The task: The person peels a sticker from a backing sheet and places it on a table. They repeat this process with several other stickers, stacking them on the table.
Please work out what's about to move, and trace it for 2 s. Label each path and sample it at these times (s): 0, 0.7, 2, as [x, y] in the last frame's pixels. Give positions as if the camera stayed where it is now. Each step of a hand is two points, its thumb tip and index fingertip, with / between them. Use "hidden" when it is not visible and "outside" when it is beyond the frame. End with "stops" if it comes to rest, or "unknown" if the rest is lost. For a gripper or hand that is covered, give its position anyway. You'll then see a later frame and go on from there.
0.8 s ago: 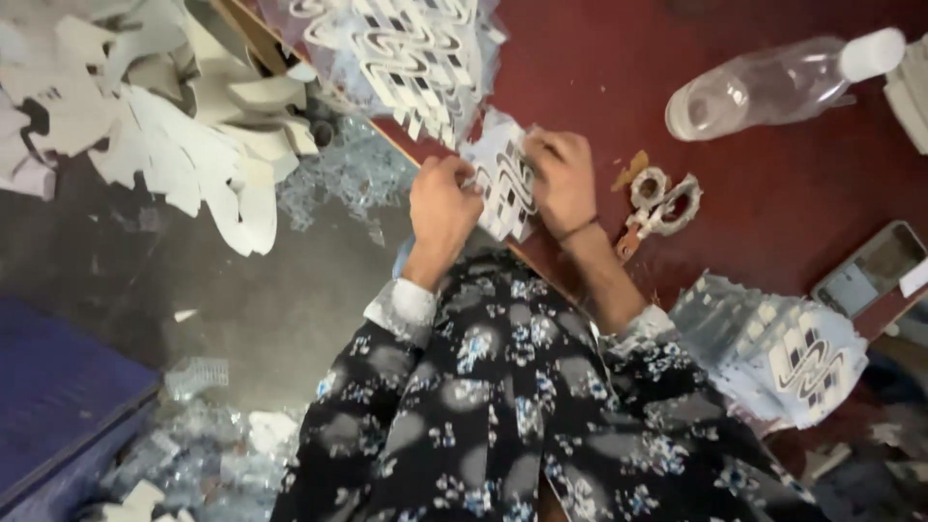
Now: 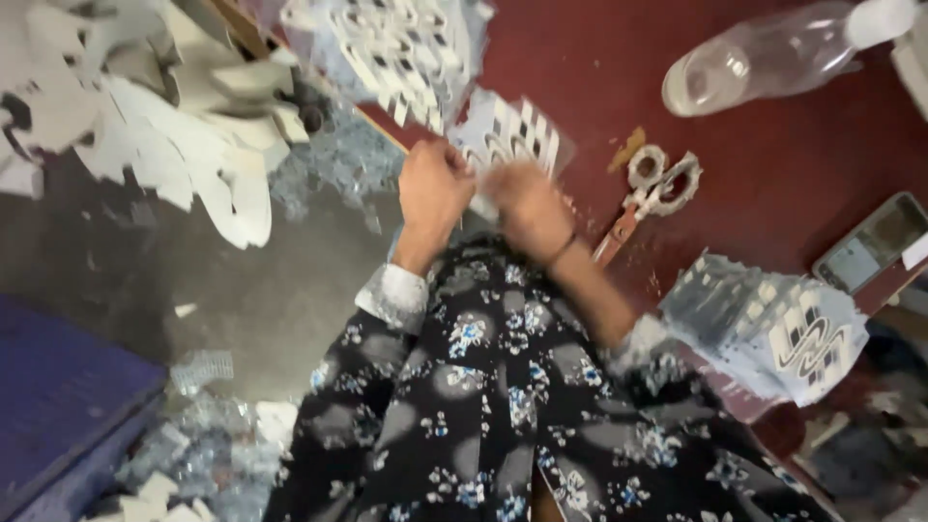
black and white patterned sticker sheet: [508, 148] [511, 147] [526, 153]
translucent backing strip: [483, 200] [603, 134] hidden
left hand: [467, 175]/[459, 173] [451, 132]/[448, 123] [485, 181]/[473, 164]
right hand: [523, 193]/[505, 172] [612, 148]/[611, 131] [777, 55]/[782, 50]

